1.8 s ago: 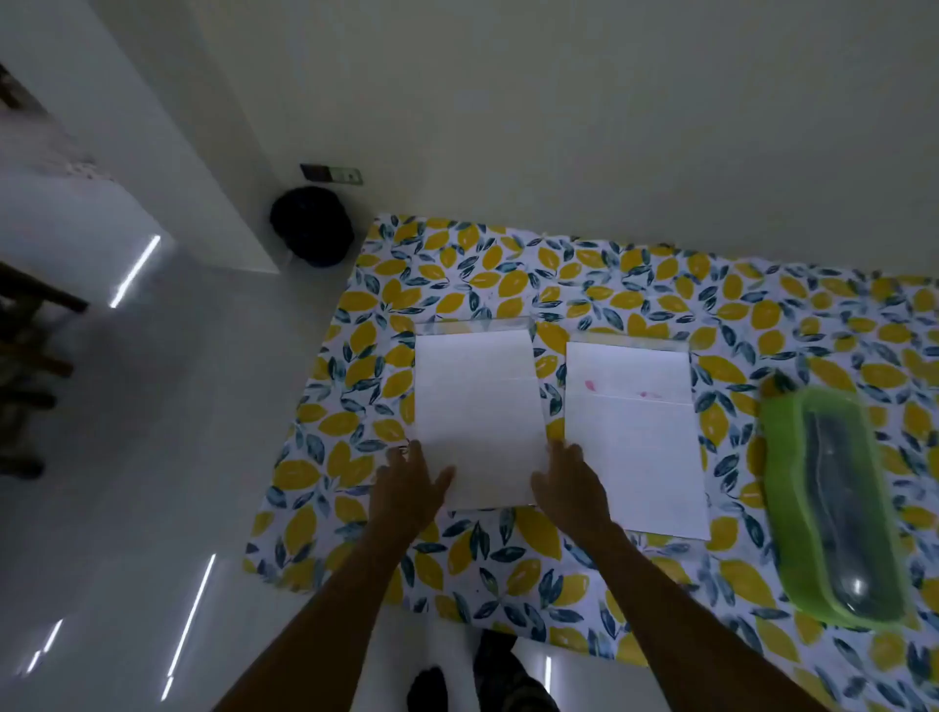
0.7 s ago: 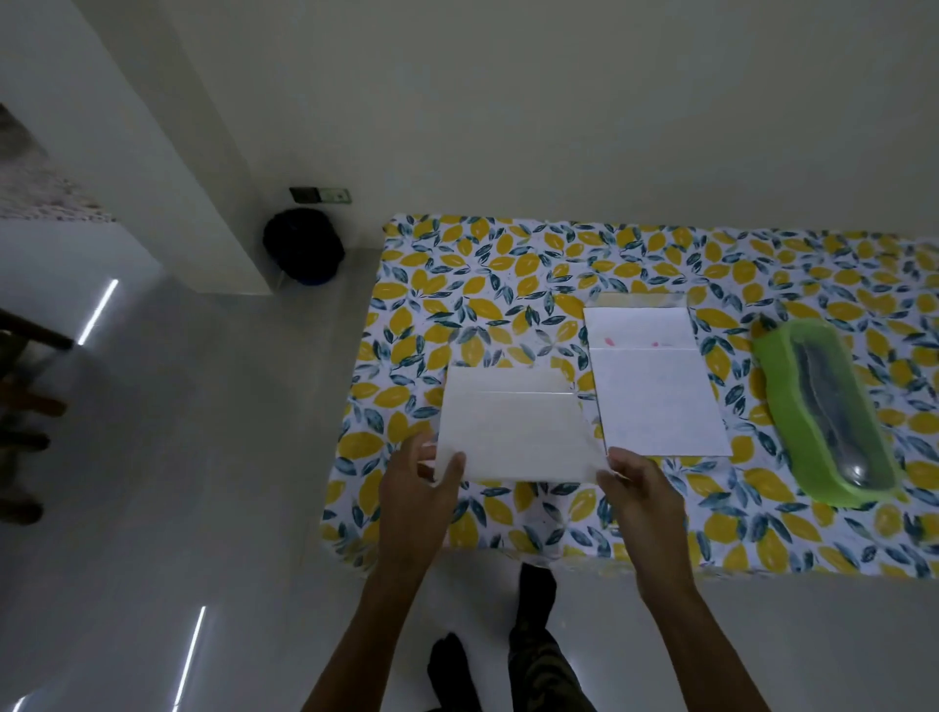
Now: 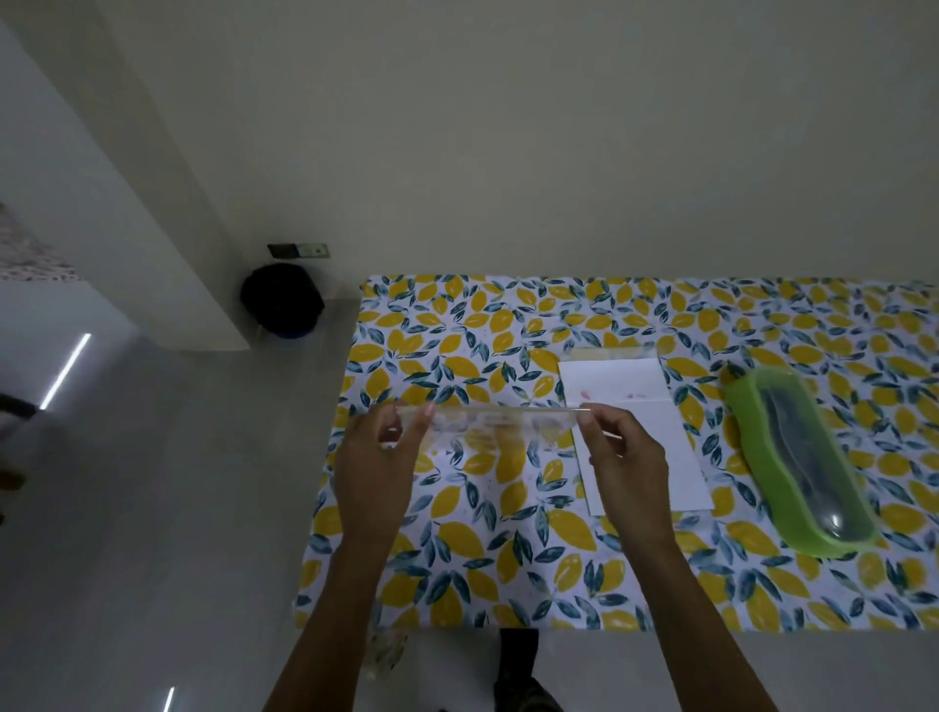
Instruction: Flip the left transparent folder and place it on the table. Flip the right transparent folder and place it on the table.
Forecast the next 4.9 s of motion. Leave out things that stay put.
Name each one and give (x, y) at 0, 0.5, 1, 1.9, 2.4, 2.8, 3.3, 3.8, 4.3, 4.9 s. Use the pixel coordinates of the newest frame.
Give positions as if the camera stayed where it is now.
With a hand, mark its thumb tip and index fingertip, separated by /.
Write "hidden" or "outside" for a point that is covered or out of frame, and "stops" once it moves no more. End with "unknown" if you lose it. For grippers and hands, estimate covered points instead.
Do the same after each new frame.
clear Thai food menu holder: (496, 423) (489, 379) stops
clear Chinese food menu holder: (643, 420) (643, 420) (643, 420) (643, 420) (643, 420) (643, 420) (643, 420) (639, 427) (667, 483) (704, 511)
left hand: (420, 409)/(413, 424) (426, 328)/(415, 350) (425, 341)/(415, 345) (437, 379)/(407, 364) (582, 490)/(552, 436) (644, 480)/(604, 442) (642, 491)/(596, 468) (644, 501)/(603, 471) (654, 550)/(616, 509) (660, 554)/(631, 499)
right hand: (587, 417)/(580, 410) (573, 326)/(566, 338) (564, 333)/(559, 340) (567, 389)/(575, 371) (659, 498)/(669, 465) (704, 493)/(705, 465) (710, 489)/(707, 469) (704, 496)/(706, 475) (751, 567)/(762, 536) (822, 573)/(824, 540)

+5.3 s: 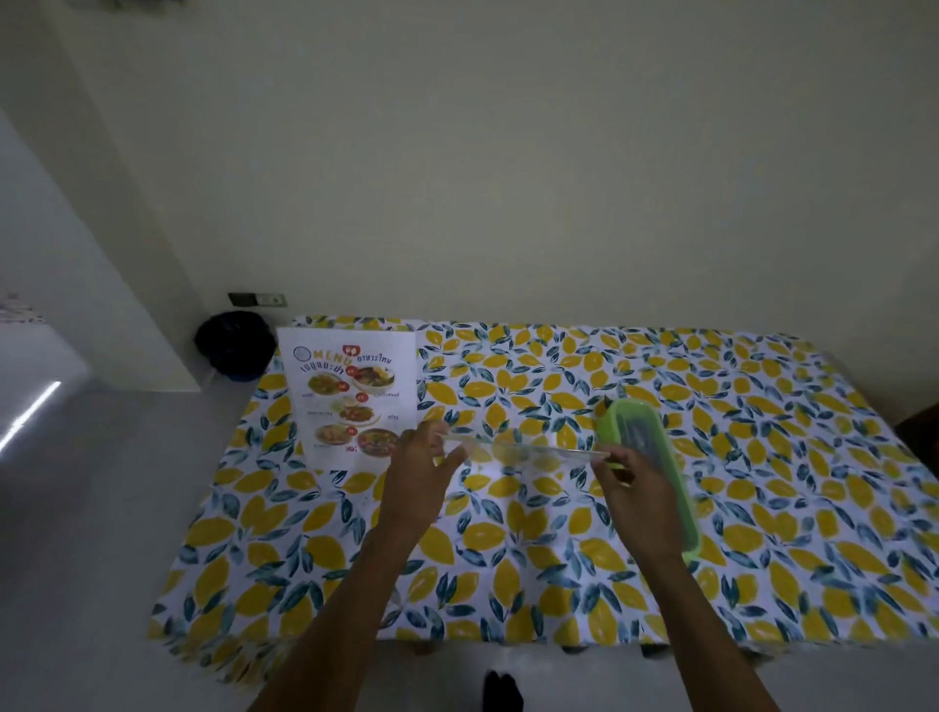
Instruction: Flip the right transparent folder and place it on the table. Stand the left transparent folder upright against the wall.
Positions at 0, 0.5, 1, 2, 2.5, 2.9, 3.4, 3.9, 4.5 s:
clear Thai food menu holder: (354, 402) (354, 402) (354, 402) (354, 402) (354, 402) (354, 402) (355, 396) (359, 399) (346, 350)
clear Chinese food menu holder: (521, 454) (514, 400) (511, 394) (518, 394) stops
left hand: (466, 445)/(449, 434) (475, 353)/(454, 363) (471, 348)/(457, 362) (392, 440)/(364, 440) (309, 471)/(284, 473) (307, 450)/(280, 455) (321, 435)/(291, 413) (305, 438)/(298, 433) (295, 386)/(282, 392)
right hand: (596, 459)/(596, 453) (578, 375)/(585, 391) (570, 373)/(571, 386) (481, 455)/(494, 438) (409, 474)/(421, 455) (410, 455)/(421, 440) (411, 447)/(414, 432) (419, 443)/(423, 457) (398, 391)/(400, 405)

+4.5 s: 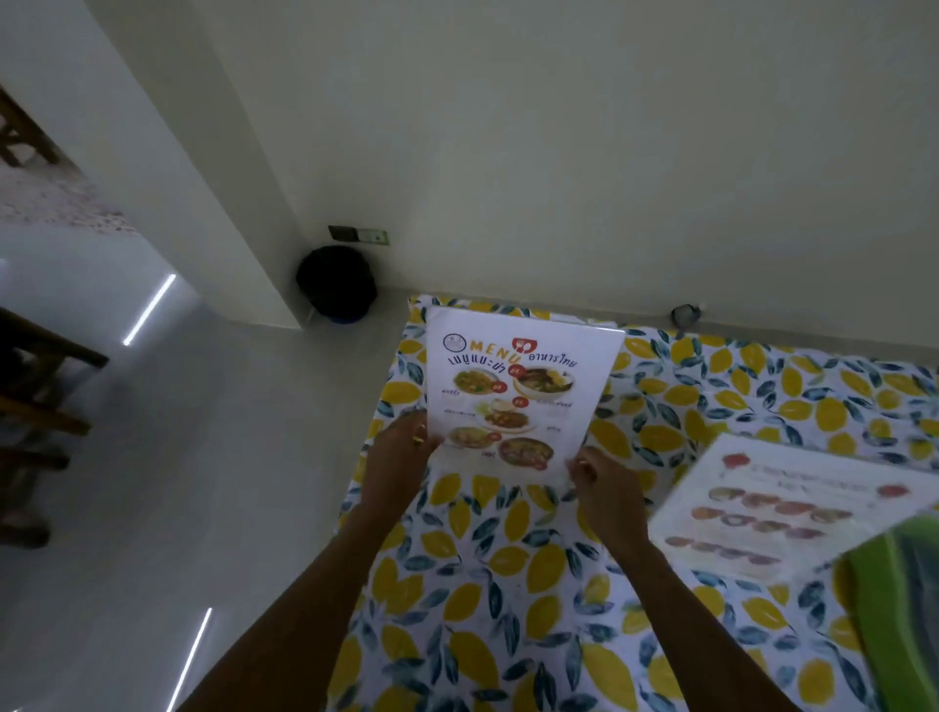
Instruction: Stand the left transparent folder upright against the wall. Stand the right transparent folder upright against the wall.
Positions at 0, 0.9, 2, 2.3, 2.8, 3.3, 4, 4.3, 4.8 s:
clear Thai food menu holder: (512, 399) (473, 254) (470, 262) stops
clear Chinese food menu holder: (770, 511) (770, 511) (770, 511) (770, 511) (770, 511) (770, 511) (770, 511) (770, 511) (824, 454)
left hand: (438, 434)/(423, 443) (424, 288)/(416, 294) (424, 293)/(401, 286) (448, 331)/(419, 308) (477, 404)/(440, 374) (574, 604)/(519, 536) (700, 591)/(628, 527) (679, 535)/(629, 509) (735, 482)/(701, 474)
right hand: (572, 458)/(577, 483) (525, 300)/(528, 310) (530, 313)/(543, 305) (520, 341)/(534, 319) (519, 403)/(532, 367) (617, 612)/(625, 545) (883, 660)/(891, 621) (825, 572)/(837, 545) (891, 512)/(897, 505)

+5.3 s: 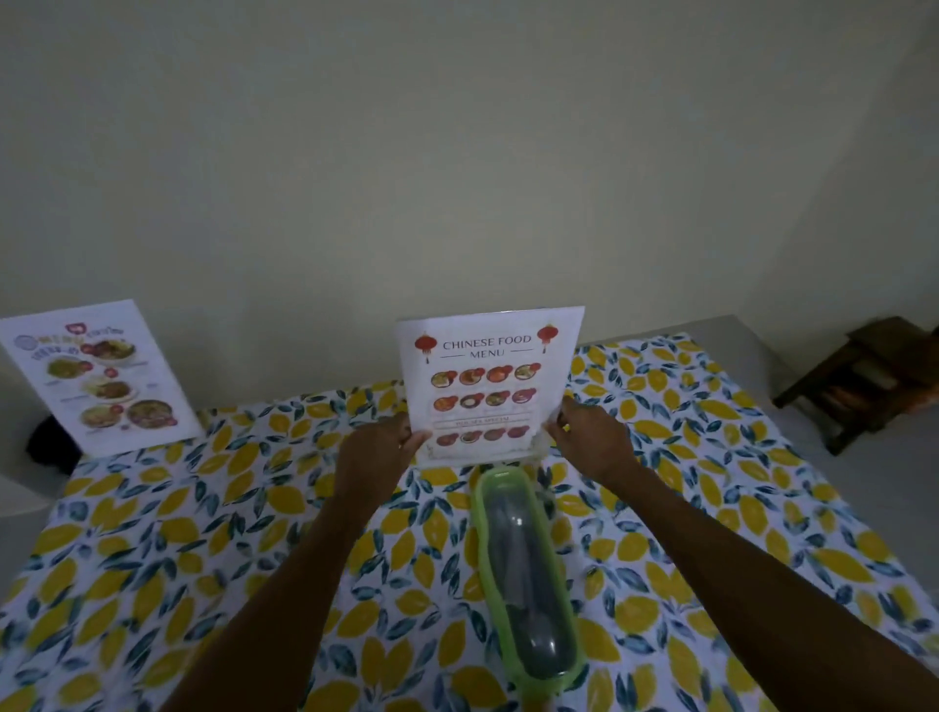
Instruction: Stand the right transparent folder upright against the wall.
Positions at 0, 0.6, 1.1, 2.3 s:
clear Chinese food menu holder: (487, 388) (675, 378) (713, 354) (667, 296)
left hand: (427, 427)/(414, 428) (617, 421)/(591, 416) (654, 387)/(626, 393) (630, 326)/(613, 330)
right hand: (545, 418)/(558, 418) (721, 401)/(725, 401) (754, 384)/(761, 388) (701, 318)/(708, 321)

